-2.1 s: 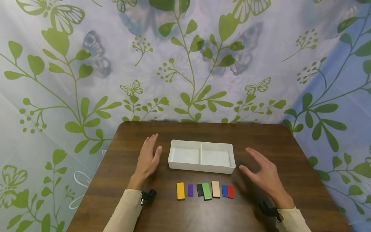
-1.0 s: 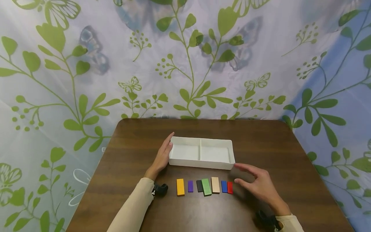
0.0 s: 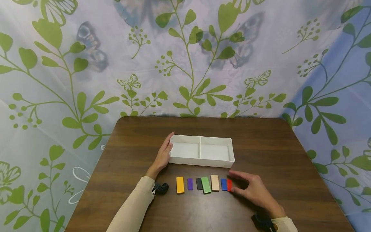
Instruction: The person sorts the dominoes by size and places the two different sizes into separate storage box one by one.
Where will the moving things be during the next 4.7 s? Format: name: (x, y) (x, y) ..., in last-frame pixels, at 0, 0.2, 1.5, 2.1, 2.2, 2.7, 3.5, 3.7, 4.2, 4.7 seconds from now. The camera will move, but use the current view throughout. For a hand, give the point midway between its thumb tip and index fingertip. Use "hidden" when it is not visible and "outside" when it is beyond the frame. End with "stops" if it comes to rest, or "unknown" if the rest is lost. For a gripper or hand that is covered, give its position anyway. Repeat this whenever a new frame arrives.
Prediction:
small red domino: (229, 185) (229, 185) (230, 181) (230, 170) (229, 168) (224, 156) (211, 149) (209, 149) (205, 150) (203, 151)
right hand: (233, 182) (233, 184) (233, 181) (234, 170) (233, 168) (228, 157) (214, 149) (212, 149) (207, 149) (205, 150)

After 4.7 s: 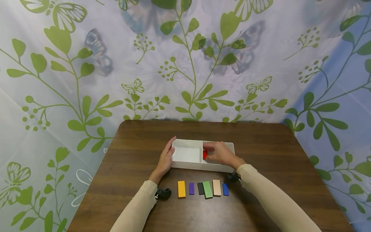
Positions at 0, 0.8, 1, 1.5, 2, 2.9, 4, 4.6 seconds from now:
right hand: (207, 153) (206, 155) (206, 154) (208, 153) (212, 155) (220, 162) (228, 181) (229, 187)

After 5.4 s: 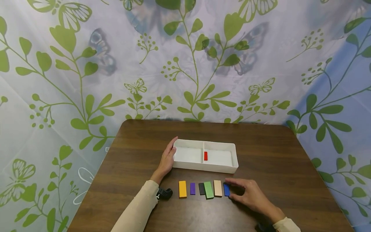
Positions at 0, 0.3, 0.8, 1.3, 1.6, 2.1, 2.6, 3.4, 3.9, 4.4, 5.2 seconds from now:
small blue domino: (227, 190) (227, 190) (228, 188) (228, 182) (230, 178) (229, 170) (226, 162) (218, 158) (214, 156) (212, 155) (210, 156)
right hand: (230, 189) (230, 189) (231, 187) (233, 182) (234, 178) (233, 171) (230, 163) (221, 158) (217, 155) (214, 154) (211, 155)

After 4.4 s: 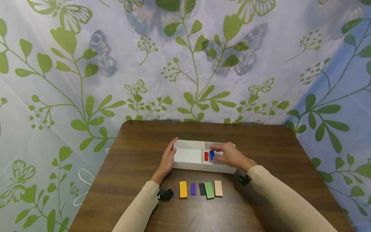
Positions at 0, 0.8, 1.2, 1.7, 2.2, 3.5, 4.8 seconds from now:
right hand: (214, 154) (211, 155) (211, 155) (211, 155) (212, 153) (207, 164) (202, 188)

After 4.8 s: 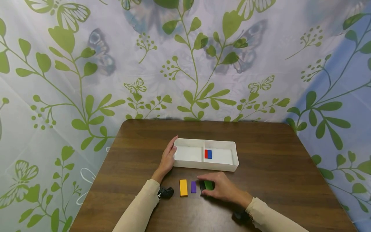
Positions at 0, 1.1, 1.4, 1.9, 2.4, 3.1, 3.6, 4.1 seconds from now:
small black domino: (202, 186) (203, 186) (203, 184) (205, 173) (211, 163) (216, 154) stops
right hand: (202, 186) (203, 187) (203, 185) (206, 174) (212, 163) (218, 154) (216, 152) (214, 153)

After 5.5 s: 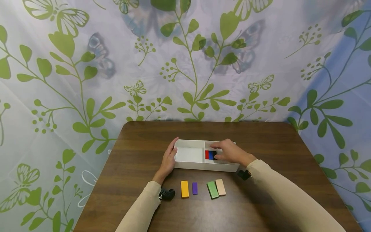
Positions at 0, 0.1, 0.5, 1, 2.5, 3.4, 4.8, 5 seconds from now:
small purple domino: (195, 188) (195, 188) (195, 188) (195, 188) (195, 188) (195, 188) (200, 175) (203, 171)
right hand: (215, 152) (215, 152) (215, 151) (211, 155) (198, 180) (194, 190) (201, 176) (203, 173)

